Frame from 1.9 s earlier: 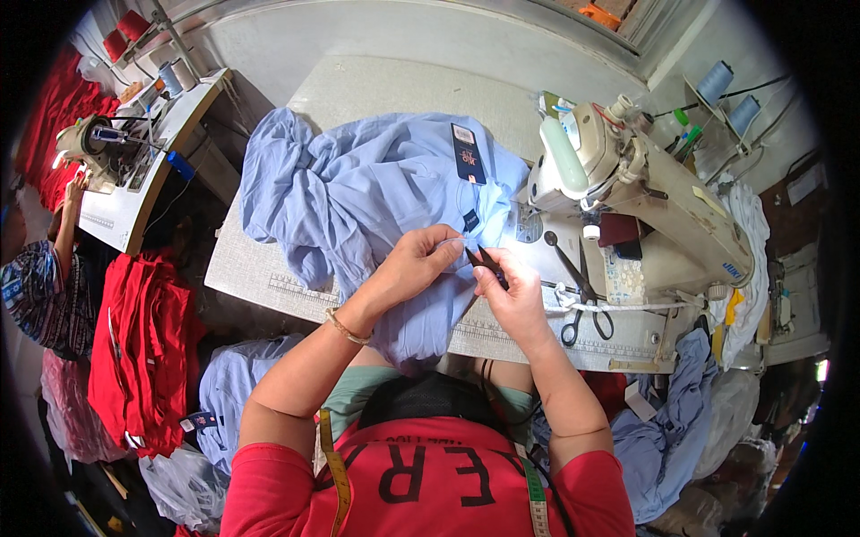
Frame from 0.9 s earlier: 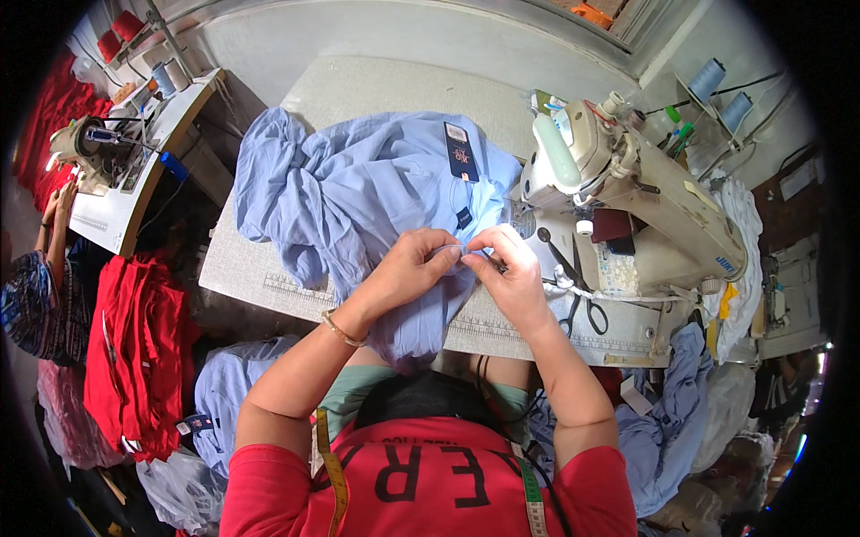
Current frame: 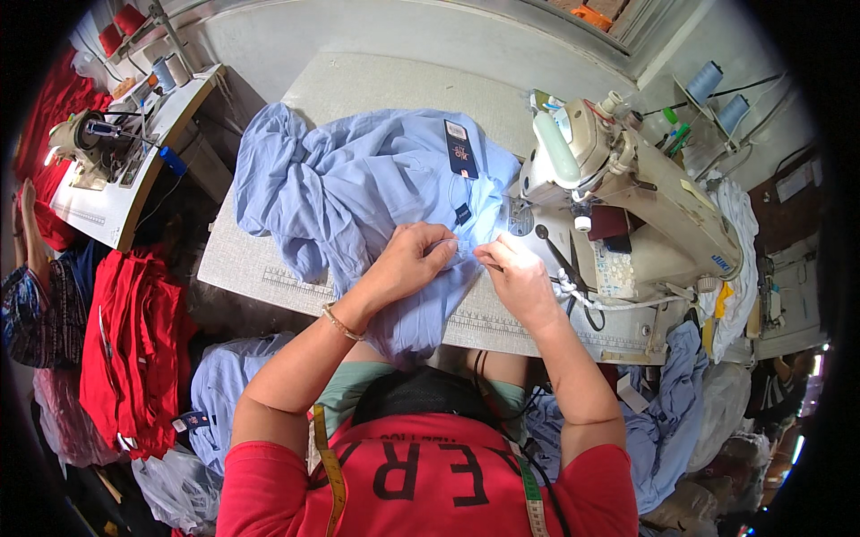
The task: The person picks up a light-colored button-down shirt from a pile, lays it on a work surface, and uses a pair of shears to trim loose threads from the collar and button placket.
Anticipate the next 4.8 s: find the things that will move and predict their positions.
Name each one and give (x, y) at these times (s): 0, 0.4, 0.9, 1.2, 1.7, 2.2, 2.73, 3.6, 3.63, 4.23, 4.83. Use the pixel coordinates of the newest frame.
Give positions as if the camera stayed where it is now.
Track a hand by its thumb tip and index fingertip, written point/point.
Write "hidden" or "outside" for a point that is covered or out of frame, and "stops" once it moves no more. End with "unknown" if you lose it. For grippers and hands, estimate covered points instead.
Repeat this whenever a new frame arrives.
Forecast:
small black thread snips: hidden hidden (512, 251) (503, 260) (489, 261) (483, 261) (483, 263) (501, 274) (502, 264) (482, 259) (490, 254)
right hand: (486, 262)/(483, 253) (485, 270)/(482, 263) (501, 262)/(494, 225) (490, 267)/(487, 251) (478, 269)/(480, 251) (479, 268)/(483, 259) (473, 268)/(475, 255) (477, 270)/(479, 261) (477, 269)/(480, 260) (462, 263)/(466, 250) (465, 260)/(471, 239)

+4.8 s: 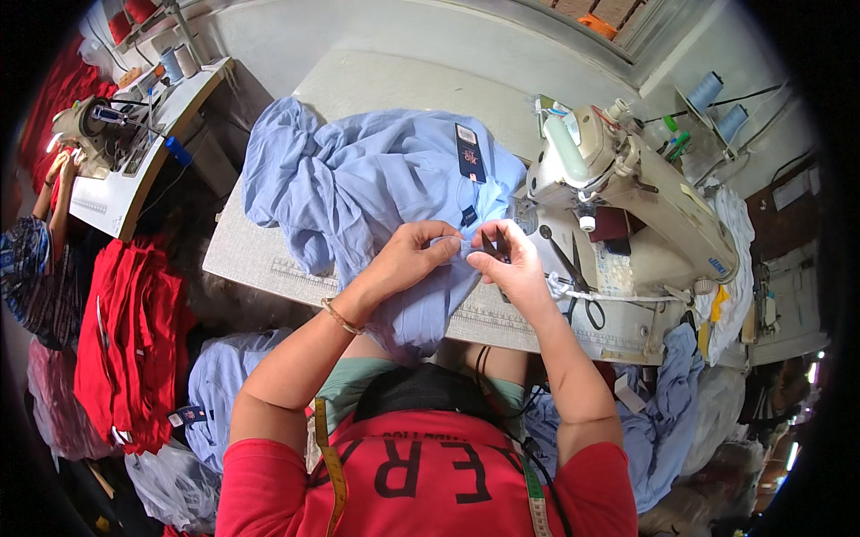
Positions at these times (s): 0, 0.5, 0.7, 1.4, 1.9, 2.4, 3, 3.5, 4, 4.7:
small black thread snips: (496, 251) (497, 249) (493, 252) (481, 280) (492, 256) (493, 263) (491, 264) (489, 263) (488, 264) (480, 289)
left hand: (460, 244)/(460, 248) (452, 259)/(449, 251) (450, 256)/(447, 252) (441, 277)/(442, 277) (411, 226)/(415, 224) (457, 263)/(451, 260) (439, 260)/(442, 255) (443, 257)/(442, 257) (445, 267)/(445, 267) (448, 263)/(452, 269)
right hand: (472, 256)/(478, 236) (471, 253)/(474, 232) (470, 256)/(471, 239) (465, 266)/(458, 256) (467, 256)/(474, 243) (467, 266)/(468, 256) (464, 268)/(465, 258) (466, 267)/(466, 257) (463, 272)/(464, 260) (469, 291)/(475, 279)

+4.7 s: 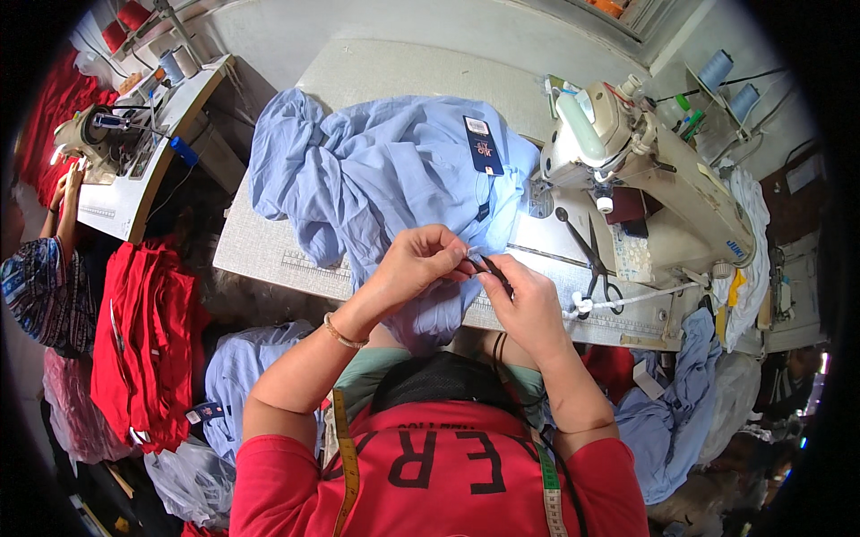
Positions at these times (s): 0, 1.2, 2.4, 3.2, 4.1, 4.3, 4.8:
small black thread snips: (496, 274) (479, 258) (504, 256) (514, 266) (517, 265) (521, 270) (495, 276)
left hand: (462, 249)/(466, 254) (465, 254)/(466, 259) (455, 248)/(457, 255) (435, 239)/(431, 237) (469, 257)/(470, 267) stops
right hand: (485, 277)/(490, 264) (477, 266)/(487, 261) (474, 263)/(483, 229) (486, 267)/(491, 237) (487, 268)/(495, 238) (494, 278)/(500, 253) (484, 279)/(491, 269)

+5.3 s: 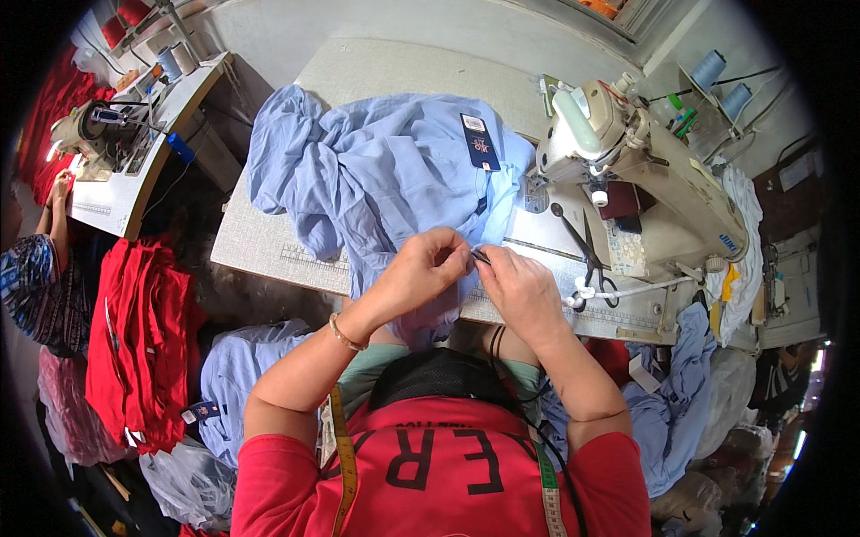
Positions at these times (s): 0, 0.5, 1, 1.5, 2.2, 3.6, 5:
small black thread snips: (481, 258) (480, 254) (477, 255) (514, 255) (513, 269) (504, 257) (494, 270)
right hand: (482, 267)/(489, 256) (480, 266)/(488, 257) (478, 267)/(485, 259) (488, 257)/(494, 233) (490, 262)/(499, 244) (475, 274)/(485, 259) (483, 277)/(481, 269)

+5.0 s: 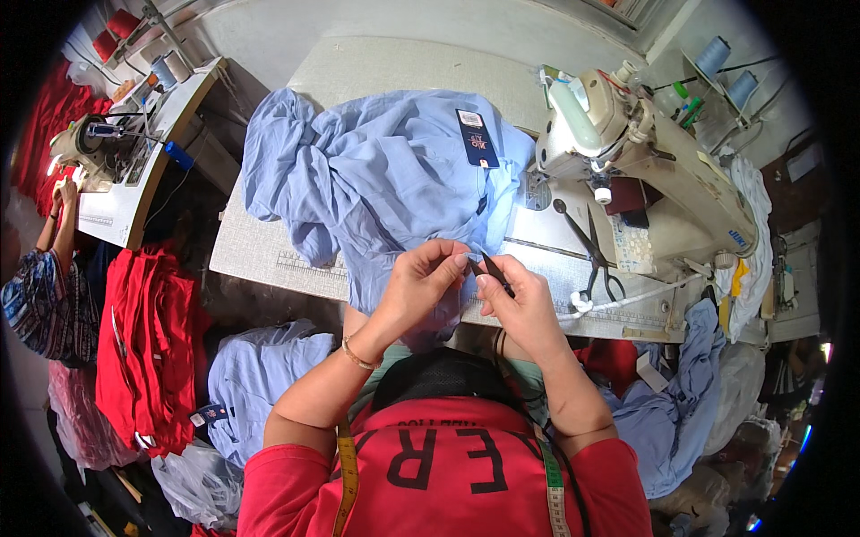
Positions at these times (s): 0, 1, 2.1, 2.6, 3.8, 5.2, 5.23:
small black thread snips: (493, 273) (488, 270) (486, 268) (487, 269) (484, 270) (506, 259) (502, 259)
right hand: (481, 280)/(480, 272) (477, 272)/(478, 261) (476, 273)/(473, 263) (476, 274)/(473, 260) (478, 272)/(480, 255) (492, 258)/(488, 251) (488, 263)/(484, 257)

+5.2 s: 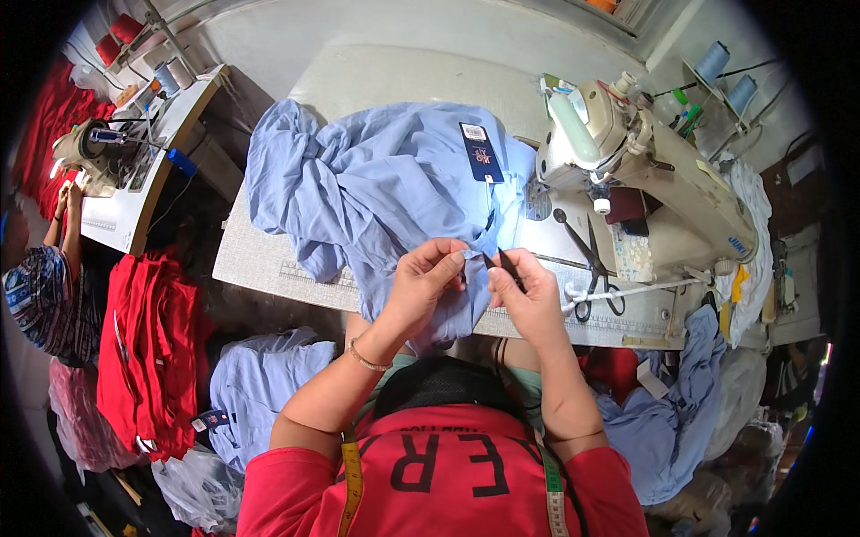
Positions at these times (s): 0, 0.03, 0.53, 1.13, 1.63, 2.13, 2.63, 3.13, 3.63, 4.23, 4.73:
small black thread snips: (508, 270) (504, 270) (495, 274) (495, 275) (490, 276) (491, 277) (492, 276) (489, 276) (485, 273) (476, 267) (495, 277)
right hand: (494, 269)/(491, 262) (490, 274)/(487, 267) (482, 278)/(481, 271) (481, 280)/(480, 271) (477, 281)/(479, 271) (478, 282)/(480, 273) (481, 282)/(482, 272) (480, 277)/(484, 266) (481, 278)/(484, 267) (475, 275)/(480, 262) (481, 280)/(482, 270)

